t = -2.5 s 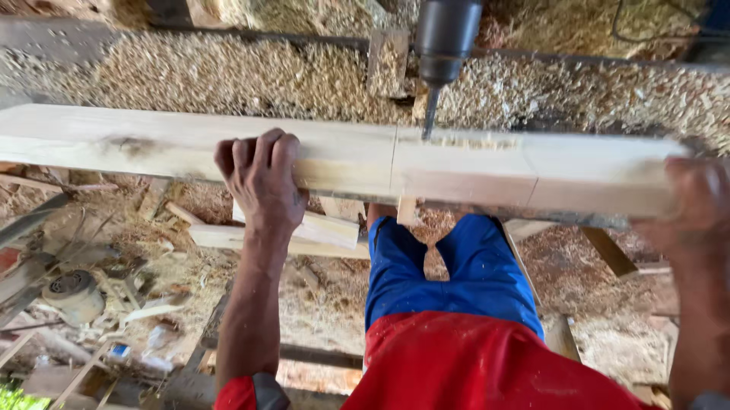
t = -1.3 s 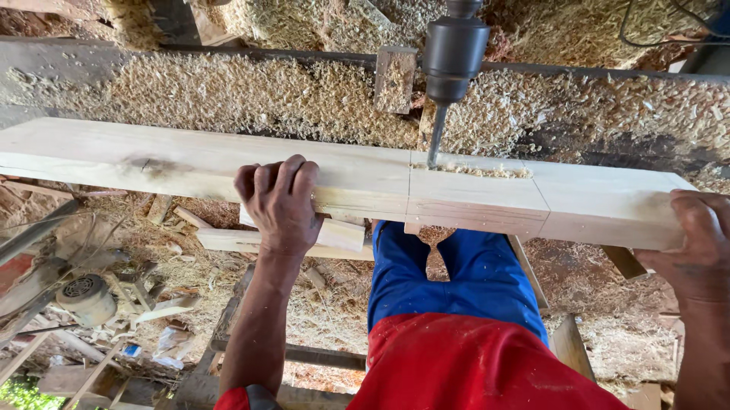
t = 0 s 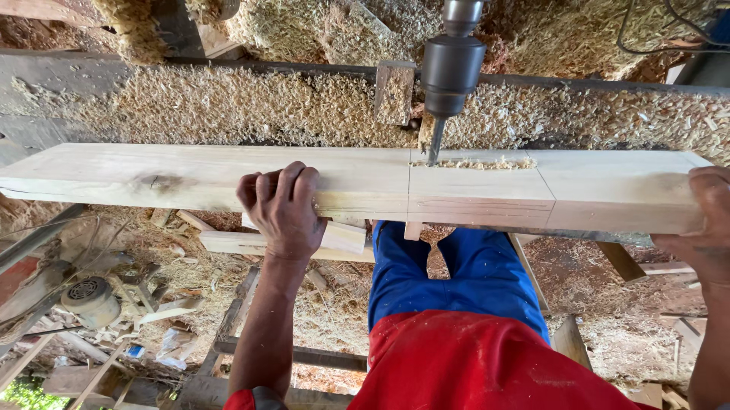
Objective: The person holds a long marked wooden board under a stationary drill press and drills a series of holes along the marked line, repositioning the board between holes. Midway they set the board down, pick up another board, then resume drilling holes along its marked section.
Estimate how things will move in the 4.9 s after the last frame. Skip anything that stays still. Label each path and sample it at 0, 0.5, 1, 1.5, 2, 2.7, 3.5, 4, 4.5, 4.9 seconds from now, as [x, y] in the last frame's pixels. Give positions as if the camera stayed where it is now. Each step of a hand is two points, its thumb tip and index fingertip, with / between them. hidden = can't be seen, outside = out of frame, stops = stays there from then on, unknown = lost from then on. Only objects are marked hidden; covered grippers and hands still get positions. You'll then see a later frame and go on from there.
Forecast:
long pale wooden board with pencil marks and a drilled slot: [348, 182] [359, 203] [343, 226] [318, 209] [298, 195] [274, 184] [216, 159] [208, 145] [199, 141] [206, 170]
left hand: [305, 186]/[312, 174] [325, 214]/[324, 195] [301, 232]/[304, 208] [258, 205]/[271, 195] [227, 189]/[236, 180] [188, 185]/[189, 167] [120, 169]/[81, 127] [69, 140]/[46, 100] [94, 120]/[84, 111] [153, 168]/[110, 127]
right hand: [651, 235]/[682, 184] [651, 225]/[691, 189] [635, 283]/[688, 279] [673, 272]/[723, 250] [692, 263]/outside outside outside outside outside outside

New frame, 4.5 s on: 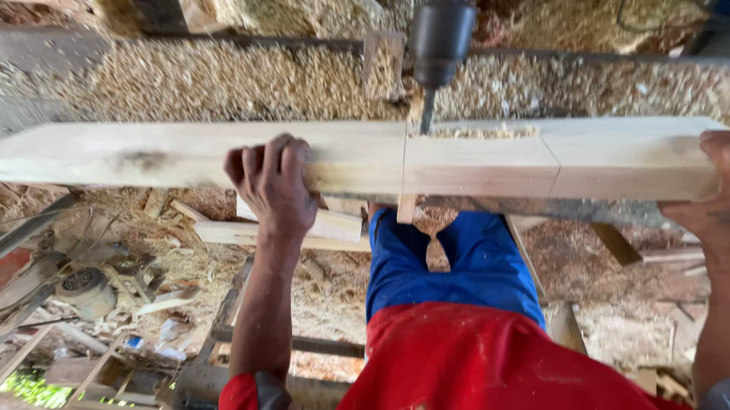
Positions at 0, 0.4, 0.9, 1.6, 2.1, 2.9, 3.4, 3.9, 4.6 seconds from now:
long pale wooden board with pencil marks and a drilled slot: [342, 157] [349, 173] [351, 165] [354, 169] [348, 167] [346, 165] [344, 170] [343, 177] [336, 182]
left hand: [298, 147]/[304, 145] [309, 169]/[312, 152] [314, 173]/[314, 150] [320, 178]/[317, 151] [304, 168]/[314, 148] [309, 180]/[311, 146] [313, 184]/[309, 150] [305, 186]/[311, 154] [305, 191]/[300, 159]
right hand: [637, 203]/[675, 166] [636, 217]/[678, 198] [648, 229]/[695, 191] [647, 220]/[700, 214] [652, 224]/[695, 210] [641, 214]/[684, 212] [629, 218]/[671, 210] [617, 225]/[662, 220] [611, 230]/[666, 218]

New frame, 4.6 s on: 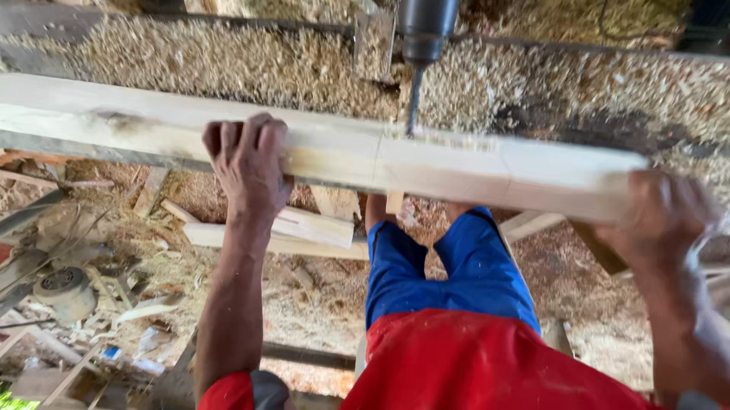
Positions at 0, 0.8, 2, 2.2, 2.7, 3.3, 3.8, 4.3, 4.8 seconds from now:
long pale wooden board with pencil marks and a drilled slot: [317, 148] [321, 142] [296, 132] [287, 129] [281, 130] [271, 128] [260, 128] [233, 113] [227, 120]
left hand: [287, 160]/[281, 122] [290, 154]/[286, 116] [273, 152]/[260, 109] [263, 149]/[251, 108] [258, 152]/[249, 107] [247, 151]/[236, 110] [240, 150]/[226, 107] [225, 140]/[203, 97] [212, 136]/[196, 108]
right hand: [590, 200]/[640, 181] [599, 198]/[644, 183] [586, 176]/[623, 166] [580, 169]/[614, 166] [566, 175]/[600, 167] [571, 171]/[598, 161] [549, 173]/[577, 163] [542, 153]/[565, 144] [519, 163]/[543, 152]

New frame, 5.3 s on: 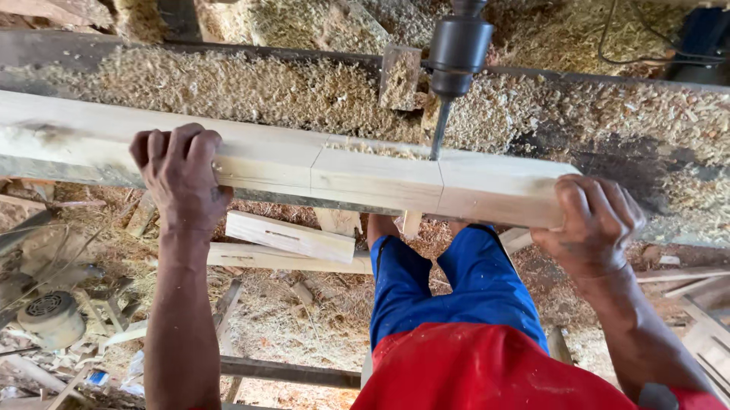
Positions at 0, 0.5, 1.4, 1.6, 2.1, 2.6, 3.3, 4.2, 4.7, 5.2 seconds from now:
long pale wooden board with pencil marks and a drilled slot: [251, 157] [288, 164] [384, 158] [366, 150] [362, 148] [343, 142] [258, 136] [321, 138] [379, 146] [327, 132]
left hand: [229, 177]/[217, 146] [267, 177]/[251, 142] [331, 175]/[345, 134] [325, 170]/[325, 125] [319, 175]/[321, 128] [299, 171]/[299, 124] [237, 154]/[214, 112] [293, 166]/[285, 118] [344, 162]/[348, 121] [282, 156]/[280, 118]
right hand: [547, 206]/[558, 186] [593, 212]/[614, 195] [688, 216]/outside [675, 212]/[715, 187] [674, 210]/[710, 188] [645, 205]/[690, 189] [577, 208]/[593, 164] [641, 199]/[665, 170] [691, 204]/[721, 177] [652, 194]/[670, 160]

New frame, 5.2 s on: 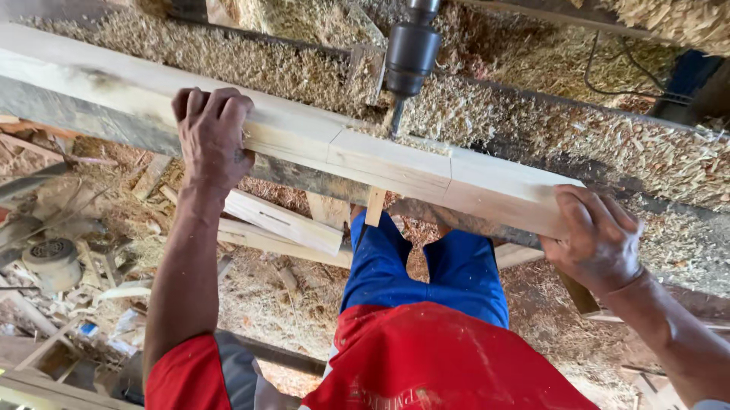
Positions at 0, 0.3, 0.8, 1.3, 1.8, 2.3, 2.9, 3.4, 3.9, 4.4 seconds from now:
long pale wooden board with pencil marks and a drilled slot: [276, 128] [274, 127] [265, 124] [238, 119] [233, 126] [231, 119] [319, 141] [246, 123] [275, 126] [268, 150]
left hand: [249, 143]/[245, 110] [249, 146]/[246, 109] [237, 135]/[235, 110] [220, 136]/[206, 106] [213, 147]/[203, 109] [212, 133]/[199, 94] [287, 149]/[291, 118] [231, 138]/[213, 92] [240, 133]/[240, 92] [242, 150]/[236, 105]
right hand: [550, 220]/[559, 191] [541, 217]/[557, 195] [537, 217]/[546, 190] [501, 214]/[513, 184] [498, 233]/[506, 199] [492, 218]/[500, 183] [571, 233]/[598, 208] [507, 227]/[511, 193] [525, 217]/[528, 191] [502, 243]/[509, 213]

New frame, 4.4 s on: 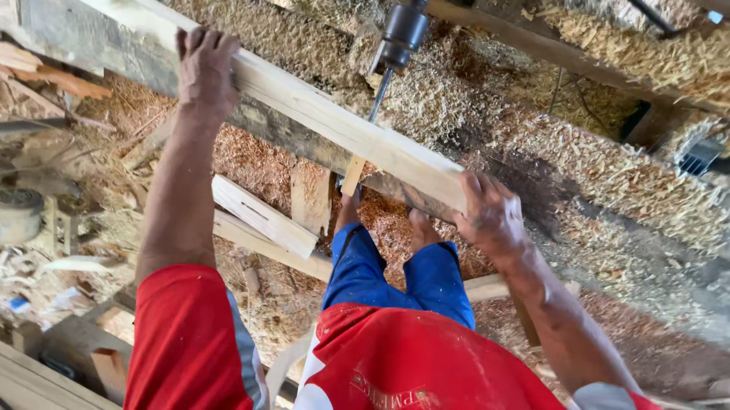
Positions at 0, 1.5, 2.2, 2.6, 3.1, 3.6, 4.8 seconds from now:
long pale wooden board with pencil marks and a drilled slot: [260, 77] [328, 196] [308, 227] [268, 224] [259, 249] stops
left hand: [237, 84]/[242, 39] [290, 271]/[280, 252] [260, 297]/[263, 287] [293, 320]/[296, 309] [350, 362]/[347, 347] [323, 387]/[315, 384] outside
right hand: [455, 211]/[463, 176] [483, 330]/[490, 310] [378, 318]/[387, 294] [279, 317]/[284, 304] [320, 348]/[320, 332] [336, 246]/[344, 234] [302, 354]/[309, 339]

